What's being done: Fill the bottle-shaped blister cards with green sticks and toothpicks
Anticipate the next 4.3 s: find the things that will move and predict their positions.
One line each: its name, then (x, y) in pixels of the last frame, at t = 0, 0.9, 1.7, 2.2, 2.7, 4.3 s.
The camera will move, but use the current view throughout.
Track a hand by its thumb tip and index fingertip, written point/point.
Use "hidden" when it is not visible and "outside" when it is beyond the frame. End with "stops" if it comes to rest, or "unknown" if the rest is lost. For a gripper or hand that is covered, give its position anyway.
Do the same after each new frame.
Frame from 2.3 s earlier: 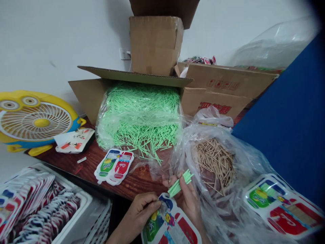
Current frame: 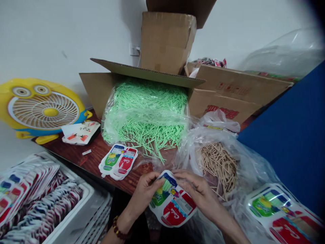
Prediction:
bottle-shaped Sprite and Cola pouch: (172, 201) (170, 194) (173, 198) (172, 208) (176, 211) (170, 207)
small bunch of green sticks: (167, 186) (165, 182) (166, 185) (165, 193) hidden hidden
left hand: (165, 179)/(167, 183) (169, 189)/(170, 184) (171, 191)/(172, 188) (178, 199)/(172, 187) (180, 198)/(180, 201) (176, 196)/(169, 202)
right hand: (176, 183)/(168, 180) (182, 184)/(181, 189) (184, 184)/(183, 189) (180, 189)/(181, 194) (185, 192)/(187, 199) (219, 165)/(219, 162)

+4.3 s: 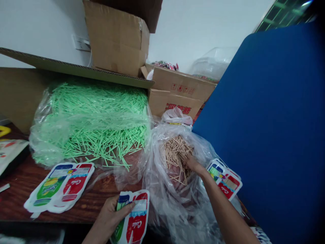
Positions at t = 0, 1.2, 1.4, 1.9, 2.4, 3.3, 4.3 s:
bottle-shaped Sprite and Cola pouch: (131, 218) (137, 221) (135, 220) (137, 222) (136, 224) (147, 231) (145, 236)
small bunch of brown toothpicks: hidden hidden hidden (182, 172) (183, 174) (186, 179) (163, 190)
left hand: (137, 203)/(131, 212) (142, 206)/(135, 214) (140, 206)/(134, 214) (142, 207)/(136, 215) (141, 209)/(135, 215) (150, 214)/(148, 222) (149, 217)/(148, 223)
right hand: (180, 156)/(180, 154) (172, 167)/(171, 167) (174, 166)/(172, 166) (183, 162)/(179, 162) (177, 183)/(172, 183) (187, 175)/(186, 173) (162, 187)/(160, 186)

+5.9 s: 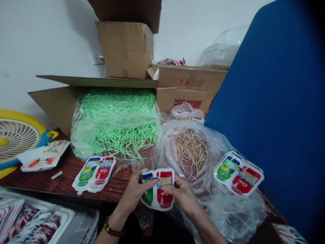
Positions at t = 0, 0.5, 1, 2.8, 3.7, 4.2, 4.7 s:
bottle-shaped Sprite and Cola pouch: (158, 189) (157, 190) (157, 191) hidden (165, 191) (237, 173) (234, 171)
small bunch of brown toothpicks: (166, 180) (165, 182) (165, 183) hidden (176, 188) (250, 174) hidden
left hand: (158, 181)/(154, 180) (160, 184)/(158, 182) (162, 188)/(161, 186) unknown
right hand: (163, 188)/(161, 178) (163, 189)/(160, 182) (166, 189)/(165, 185) (186, 154)/(184, 157) (174, 188)/(177, 190) (248, 173)/(249, 169) (189, 160)/(186, 156)

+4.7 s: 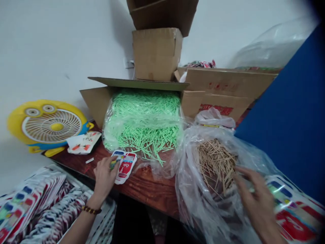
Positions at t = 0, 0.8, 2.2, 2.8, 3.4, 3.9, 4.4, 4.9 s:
bottle-shaped Sprite and Cola pouch: (122, 165) (120, 164) (133, 172) (133, 176) (133, 179) (134, 185) (137, 193) (138, 197)
small bunch of green sticks: hidden hidden (162, 148) (162, 149) (162, 156) stops
left hand: (120, 162)/(120, 159) (114, 160)/(113, 156) (129, 171)/(130, 167) (131, 172)/(131, 171) (131, 173)/(132, 171) (133, 175)/(133, 175) (137, 180)/(137, 183) (139, 182)/(137, 186)
right hand: (219, 174)/(216, 168) (157, 143)/(154, 143) (159, 148)/(157, 151) (160, 149)/(159, 152) (160, 155)/(159, 155) (160, 154)/(160, 154) (161, 150)/(162, 151) (160, 149)/(162, 152)

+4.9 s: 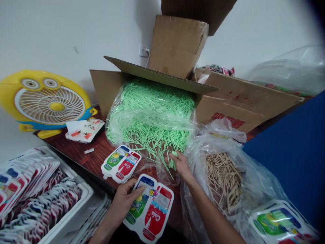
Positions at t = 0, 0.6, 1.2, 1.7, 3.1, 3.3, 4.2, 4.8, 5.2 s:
bottle-shaped Sprite and Cola pouch: (148, 207) (151, 209) (160, 222) (164, 231) (162, 231) (161, 230) (162, 227) (162, 224) (156, 223)
small bunch of green sticks: (174, 160) (177, 163) (174, 173) (174, 177) (175, 181) (175, 180) (171, 185) (164, 193) (155, 197)
left hand: (146, 187)/(144, 191) (149, 188)/(146, 194) (157, 194)/(153, 209) (161, 202)/(149, 217) (159, 202)/(148, 215) (158, 201)/(148, 214) (158, 197)/(151, 211) (157, 194)/(158, 203) (152, 195)/(152, 205)
right hand: (170, 153)/(170, 156) (176, 158)/(172, 158) (179, 161)/(179, 162) (178, 166)/(180, 167) (178, 167)/(180, 169) (178, 167)/(180, 169) (172, 181)/(170, 180) (172, 183)/(164, 174) (168, 175)/(163, 170)

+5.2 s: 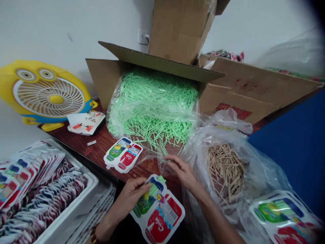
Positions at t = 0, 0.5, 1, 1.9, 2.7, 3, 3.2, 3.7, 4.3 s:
bottle-shaped Sprite and Cola pouch: (157, 210) (156, 207) (162, 208) (161, 202) (162, 203) (161, 196) (165, 199) (161, 195) (164, 197)
single green stick: hidden (171, 158) (165, 171) hidden hidden hidden hidden hidden hidden
left hand: (153, 185)/(153, 194) (151, 182)/(153, 189) (156, 183)/(157, 189) (155, 181)/(158, 185) (157, 183)/(159, 186) (159, 191)/(159, 182) (160, 189)/(160, 184) (161, 187)/(157, 187) (160, 188)/(160, 188)
right hand: (169, 166)/(164, 161) (172, 155)/(174, 151) (169, 167)/(170, 164) (170, 175)/(161, 179) (161, 177)/(158, 187) (167, 172)/(162, 174) (168, 180)/(166, 171) (167, 185)/(167, 185) (167, 185)/(168, 188)

